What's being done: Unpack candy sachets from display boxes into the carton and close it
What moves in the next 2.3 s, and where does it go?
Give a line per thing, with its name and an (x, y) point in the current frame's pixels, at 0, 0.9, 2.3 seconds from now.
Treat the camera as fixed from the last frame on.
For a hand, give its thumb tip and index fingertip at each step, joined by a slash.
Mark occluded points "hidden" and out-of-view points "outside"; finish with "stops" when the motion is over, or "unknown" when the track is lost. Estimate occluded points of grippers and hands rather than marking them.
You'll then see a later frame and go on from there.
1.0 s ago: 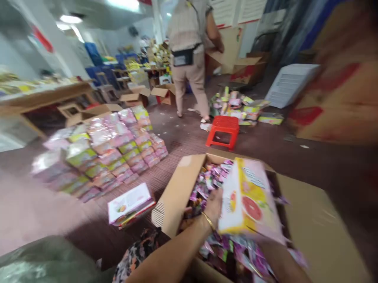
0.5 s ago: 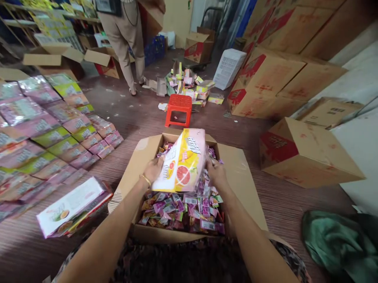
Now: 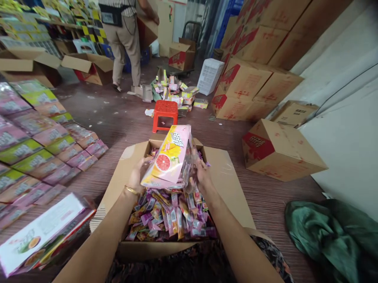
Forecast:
left hand: (148, 157)/(153, 159) (137, 151)/(144, 153) unknown

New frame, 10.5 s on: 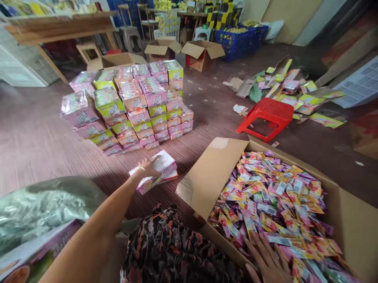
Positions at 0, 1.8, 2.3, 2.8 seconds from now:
pink and yellow grapefruit candy display box: (156, 168) (175, 169) stops
purple passion fruit candy display box: (38, 259) hidden (320, 185) (360, 185)

